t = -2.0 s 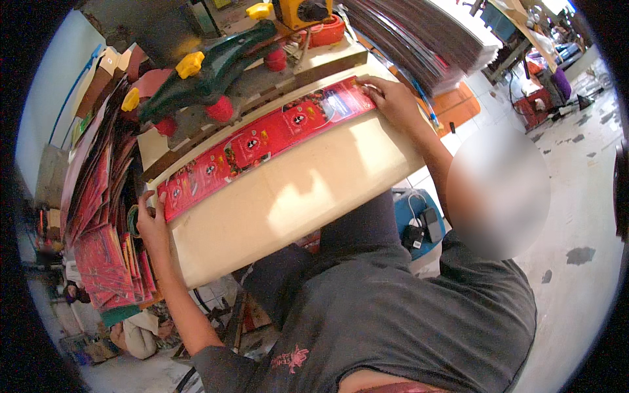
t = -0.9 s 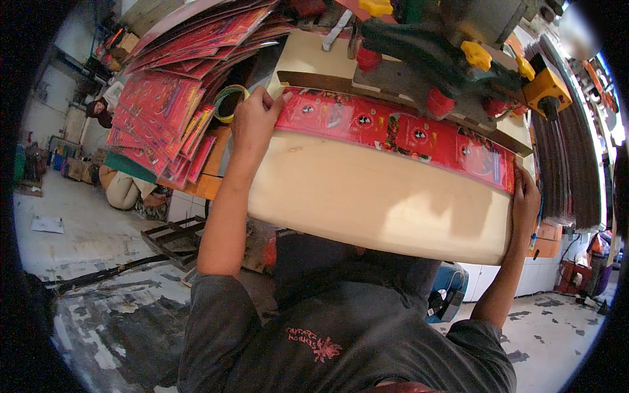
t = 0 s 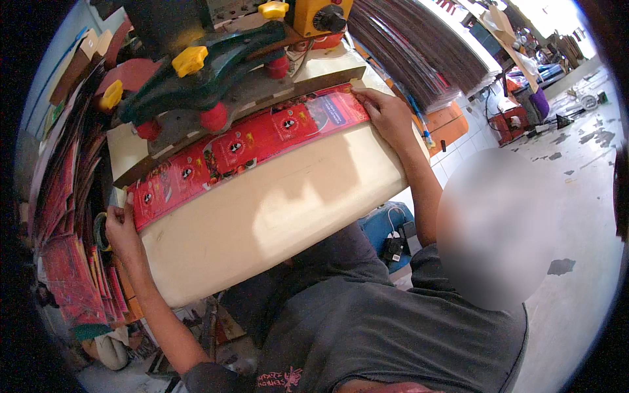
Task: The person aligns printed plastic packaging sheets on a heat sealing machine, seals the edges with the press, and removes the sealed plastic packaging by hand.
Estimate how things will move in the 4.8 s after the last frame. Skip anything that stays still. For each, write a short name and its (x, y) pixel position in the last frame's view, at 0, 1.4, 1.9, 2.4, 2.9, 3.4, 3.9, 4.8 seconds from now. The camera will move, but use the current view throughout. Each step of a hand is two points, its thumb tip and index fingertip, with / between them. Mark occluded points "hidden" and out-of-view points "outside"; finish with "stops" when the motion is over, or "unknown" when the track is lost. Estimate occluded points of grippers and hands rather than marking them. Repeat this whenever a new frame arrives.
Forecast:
red printed plastic packaging sheet: (250, 143) (233, 153) stops
left hand: (129, 197)/(123, 216) (132, 197)/(127, 214) (139, 225)/(139, 235) (139, 226)/(140, 243) (138, 225)/(140, 245) (142, 226)/(145, 246) (151, 227)/(149, 245) (143, 226)/(140, 244)
right hand: (361, 99)/(356, 91) (363, 95)/(359, 86) (372, 108)/(367, 101) stops

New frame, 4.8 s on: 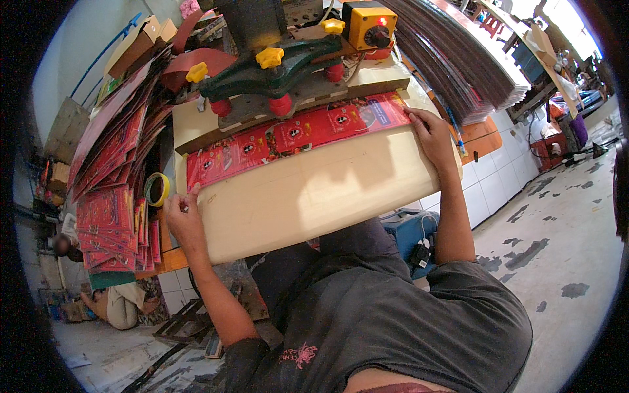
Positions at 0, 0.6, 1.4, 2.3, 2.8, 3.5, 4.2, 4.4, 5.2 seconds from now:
red printed plastic packaging sheet: (294, 135) (293, 135) (295, 134) (299, 141) (286, 165) (265, 196) (265, 198) (264, 203) (255, 192)
left hand: (197, 188)/(189, 204) (195, 170)/(188, 161) (196, 163)/(186, 159) (201, 170)/(190, 162) (195, 207)/(180, 197) (172, 261)/(165, 242) (196, 225)/(174, 209) (197, 223)/(174, 206) (149, 253)/(146, 233)
right hand: (413, 117)/(409, 109) (402, 105)/(402, 98) (406, 102)/(406, 90) (437, 97)/(437, 85) (407, 115)/(404, 98) (278, 166)/(276, 150) (161, 193)/(159, 183) (152, 197)/(149, 186) (215, 176)/(214, 180)

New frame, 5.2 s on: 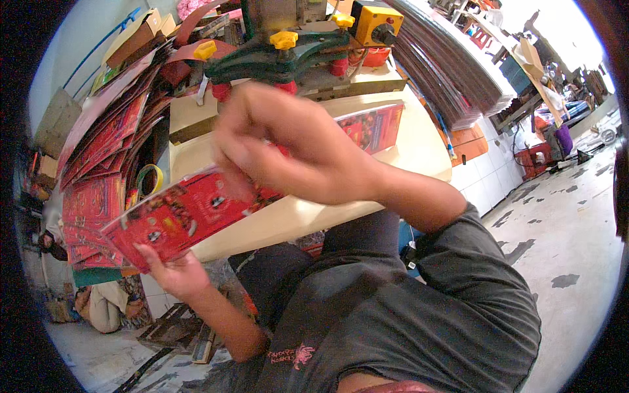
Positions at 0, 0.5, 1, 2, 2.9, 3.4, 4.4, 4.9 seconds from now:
red printed plastic packaging sheet: (251, 189) (220, 223) (217, 225) (209, 228) (228, 214) (215, 212) (233, 206) (198, 203)
thin clear plastic trim strip: hidden (398, 135) (401, 140) (407, 149) hidden hidden hidden hidden
left hand: (139, 248)/(135, 228) (105, 296)/(99, 279) (101, 300)/(92, 281) (103, 296)/(98, 279) (117, 272)/(116, 261) (138, 198)/(139, 187) (168, 174)/(166, 163) (184, 209)/(178, 195)
right hand: (235, 151)/(231, 157) (460, 126)/(467, 126) (378, 142)/(377, 124) (446, 119)/(441, 122) (353, 162)/(346, 154) (364, 246)/(354, 240) (362, 276)/(356, 272) (349, 224)/(342, 223)

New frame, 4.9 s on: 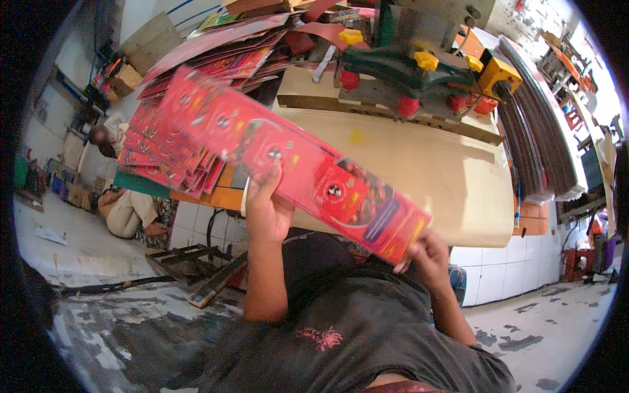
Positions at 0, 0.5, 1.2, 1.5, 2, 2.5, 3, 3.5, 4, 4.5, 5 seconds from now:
red printed plastic packaging sheet: (290, 165) (247, 152) (262, 157) (317, 171) (306, 173) (359, 175) (387, 187) (402, 194) (423, 208) (425, 208) (424, 202)
left hand: (275, 164)/(273, 150) (212, 169)/(214, 158) (233, 171)/(235, 153) (290, 179)/(285, 163) (258, 182)/(266, 168) (292, 181)/(300, 164) (207, 195)/(216, 183) (218, 221)/(226, 213) (259, 249)/(266, 220) (250, 249)/(266, 219) (265, 240)/(259, 225)
right hand: (411, 245)/(404, 241) (441, 187)/(437, 187) (439, 188)/(434, 187) (448, 194)/(438, 188) (479, 187)/(469, 190) (466, 196)/(464, 179) (487, 189)/(485, 178) (503, 187)/(494, 178) stops

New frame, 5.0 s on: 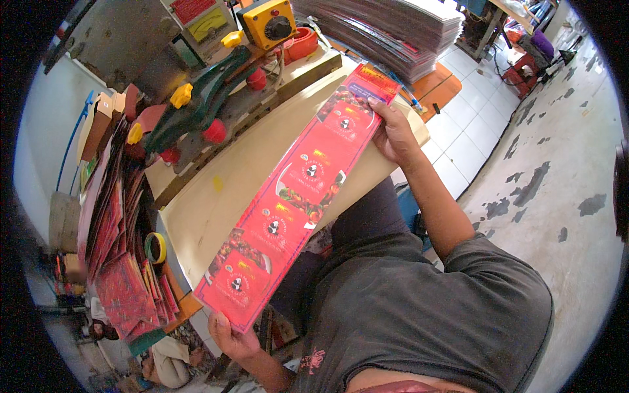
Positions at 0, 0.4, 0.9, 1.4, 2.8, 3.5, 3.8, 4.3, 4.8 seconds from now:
red printed plastic packaging sheet: (301, 192) (287, 183) (278, 182) (281, 183) (74, 231) (87, 193) stops
left hand: (230, 317)/(218, 310) (209, 285)/(209, 278) (203, 274)/(198, 260) (209, 267)/(204, 251) (74, 230)/(75, 239) (102, 202)/(96, 194) (98, 207)/(89, 196) (114, 265)/(100, 251) (219, 252)/(210, 237)
right hand: (374, 99)/(364, 98) (376, 108)/(367, 102) (379, 104)/(369, 97) (390, 97)/(370, 90) (345, 192)/(338, 198) (423, 33)/(420, 25) (437, 6)/(456, 10) (439, 3)/(458, 10) (433, 3)/(455, 10)

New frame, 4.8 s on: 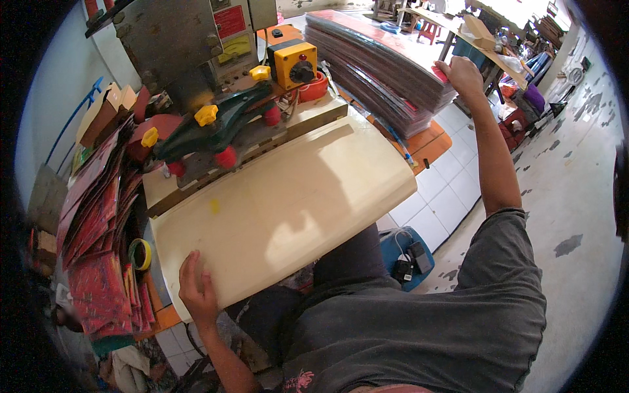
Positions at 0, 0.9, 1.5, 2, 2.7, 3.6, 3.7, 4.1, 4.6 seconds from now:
red printed plastic packaging sheet: (383, 36) (385, 37) (389, 33) (407, 39) (344, 109) (271, 213) stops
left hand: (204, 271)/(197, 255) (201, 271)/(196, 256) (200, 270)/(196, 257) (200, 270)/(196, 258) (198, 273)/(193, 259) (168, 277)/(166, 274) (170, 277)/(167, 274) (162, 273)/(157, 266) (166, 274)/(167, 277)
right hand: (435, 63)/(454, 69) (441, 61)/(454, 68) (446, 42)/(454, 49) (477, 56)/(480, 58) (486, 154)/(477, 155) (378, 144)/(371, 130) (376, 150)/(369, 138) (381, 145)/(375, 139) (379, 155)/(372, 151)

